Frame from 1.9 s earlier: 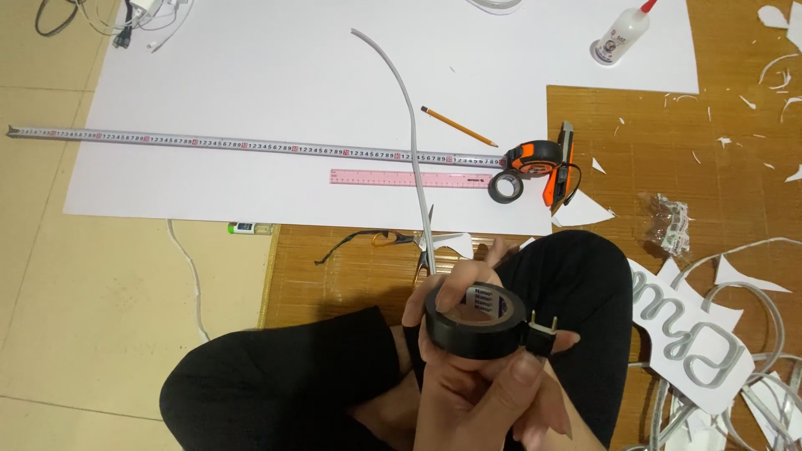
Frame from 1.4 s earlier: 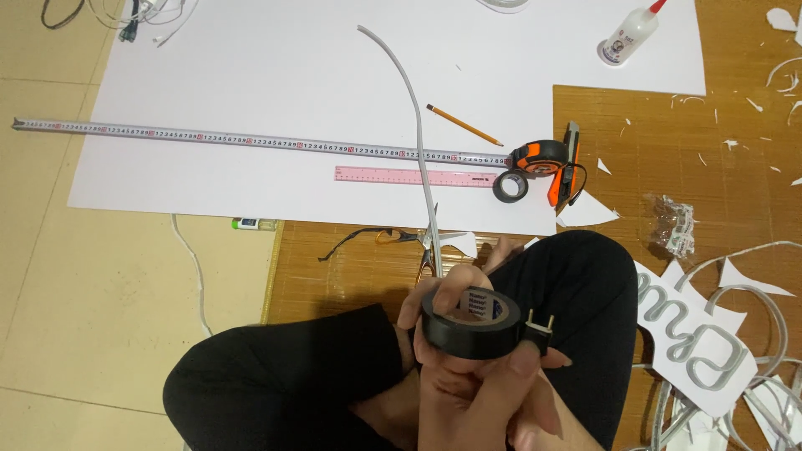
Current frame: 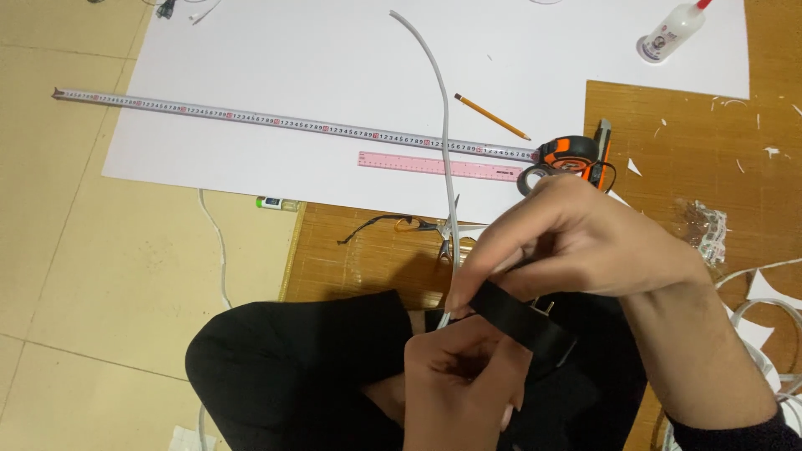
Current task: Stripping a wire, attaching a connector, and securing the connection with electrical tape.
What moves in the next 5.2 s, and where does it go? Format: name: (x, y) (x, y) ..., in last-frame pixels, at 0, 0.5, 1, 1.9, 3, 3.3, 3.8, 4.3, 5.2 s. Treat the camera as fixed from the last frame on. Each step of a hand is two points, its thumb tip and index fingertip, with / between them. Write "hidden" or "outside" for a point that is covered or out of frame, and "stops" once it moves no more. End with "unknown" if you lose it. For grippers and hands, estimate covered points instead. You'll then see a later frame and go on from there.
black electrical tape roll: (521, 322) (588, 353) (573, 332) (597, 360) (607, 348) (604, 341) (587, 323) (576, 314) (569, 240)
grey cable with black two-pin connector: (534, 318) (443, 299) (510, 306) (522, 330) (537, 322) (535, 318) (534, 324) (523, 315) (526, 272)
left hand: (524, 339)/(528, 373) (527, 334)/(535, 340) (511, 330)/(514, 323) (524, 345)/(522, 328) (518, 339)/(536, 316) (514, 334)/(533, 316) (522, 327)/(526, 325) (518, 318)/(520, 317) (512, 282)/(524, 265)
right hand: (504, 294)/(473, 287) (586, 306)/(572, 331) (628, 336)/(590, 281) (602, 379)/(596, 372) (591, 363)/(606, 352) (586, 350)/(599, 344) (570, 341)/(573, 316) (556, 367)/(556, 330) (558, 295)/(565, 273)

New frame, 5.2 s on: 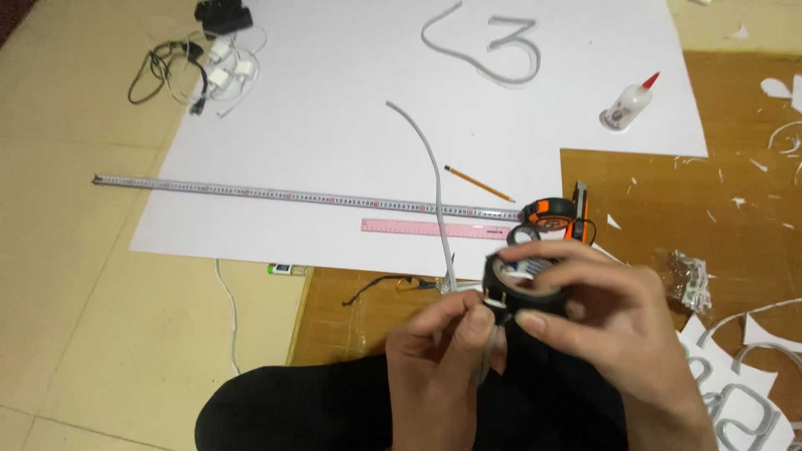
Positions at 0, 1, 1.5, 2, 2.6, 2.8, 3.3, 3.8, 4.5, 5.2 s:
black electrical tape roll: (529, 279) (523, 214) (579, 220) (590, 210) (568, 219) (556, 224) (556, 269) (543, 281) (538, 271) (508, 275)
grey cable with black two-pin connector: (495, 309) (488, 215) (514, 176) (528, 202) (529, 245) (539, 265) (564, 331) (554, 344) (529, 318) (531, 331)
left hand: (483, 318)/(493, 303) (479, 246)/(477, 217) (496, 189)/(515, 154) (505, 211)/(517, 187) (504, 249)/(524, 198) (510, 270)/(542, 206) (532, 324)/(546, 247) (530, 345)/(527, 310) (507, 336)/(511, 328) (504, 327)/(516, 347)
right hand: (526, 329)/(529, 308) (511, 237)/(520, 216) (536, 251)/(588, 233) (571, 254)/(598, 219) (580, 281)/(588, 242) (579, 283)/(581, 247) (594, 310)/(579, 281) (578, 311)/(562, 280) (578, 318)/(560, 284) (549, 311)/(525, 284)

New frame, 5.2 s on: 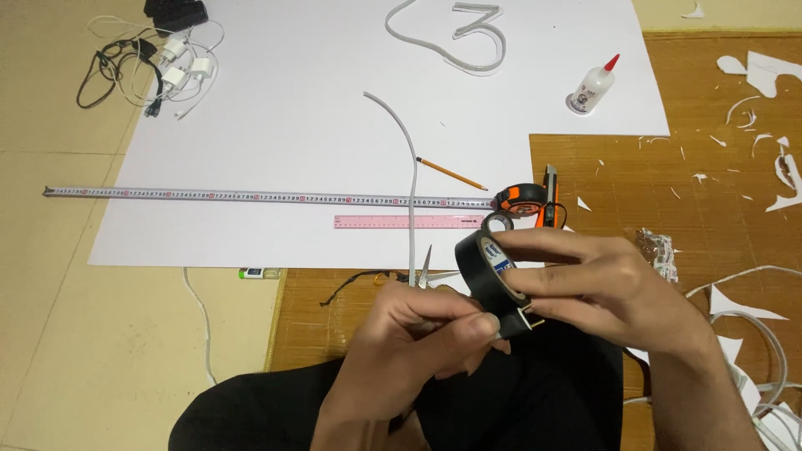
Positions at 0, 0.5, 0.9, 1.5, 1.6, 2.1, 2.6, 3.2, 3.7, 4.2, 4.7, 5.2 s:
black electrical tape roll: (491, 272) (482, 276) (475, 284) (467, 269) (466, 269) (461, 279) (464, 309) (501, 267) (497, 279) (516, 281) (517, 285) (502, 311)
grey cable with black two-pin connector: (515, 323) (514, 328) (516, 338) (500, 315) (496, 314) (499, 331) (487, 320) (455, 258) (457, 269) (471, 279) (477, 291) (472, 308)
left hand: (488, 320)/(501, 341) (495, 331)/(496, 354) (500, 342)/(494, 363) (491, 330)/(500, 338) (489, 332)/(491, 342) (481, 338)/(483, 347) (471, 346)/(473, 335) (460, 280)/(448, 252) (467, 296)/(459, 263) (474, 307)/(465, 273) (482, 316)/(472, 280) (473, 323)/(463, 306)
right hand: (533, 306)/(508, 279) (523, 306)/(495, 286) (515, 311)/(488, 296) (504, 305)/(488, 275) (501, 303)/(486, 273) (496, 310)/(484, 283) (504, 308)/(452, 253) (512, 293)/(504, 256) (510, 322)/(507, 283) (523, 323)/(528, 291) (511, 329)/(537, 309) (499, 340)/(512, 330)

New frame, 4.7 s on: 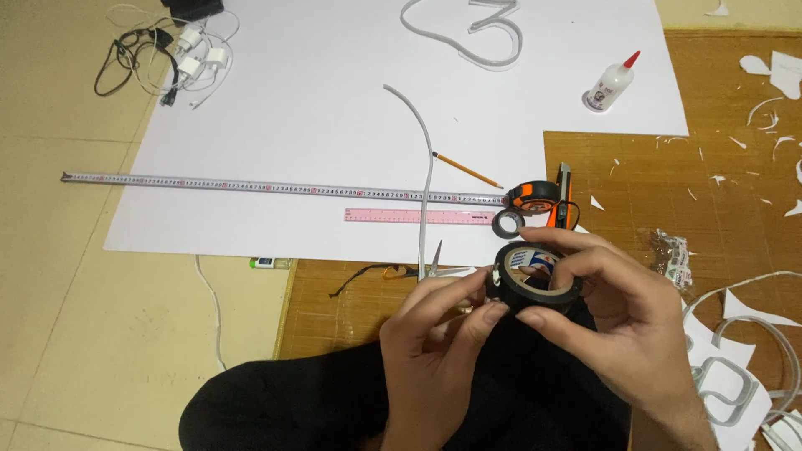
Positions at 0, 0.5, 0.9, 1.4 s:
black electrical tape roll: (536, 278) (516, 301) (501, 300) (500, 304)
grey cable with black two-pin connector: (494, 284) (487, 299) (467, 297) (461, 306)
left hand: (498, 311)/(488, 273) (487, 314)/(477, 297) (469, 311)/(460, 289) (461, 317)/(462, 302)
right hand: (528, 324)/(556, 304) (512, 330)/(526, 321) (490, 330)/(508, 324) (489, 337)/(507, 322)

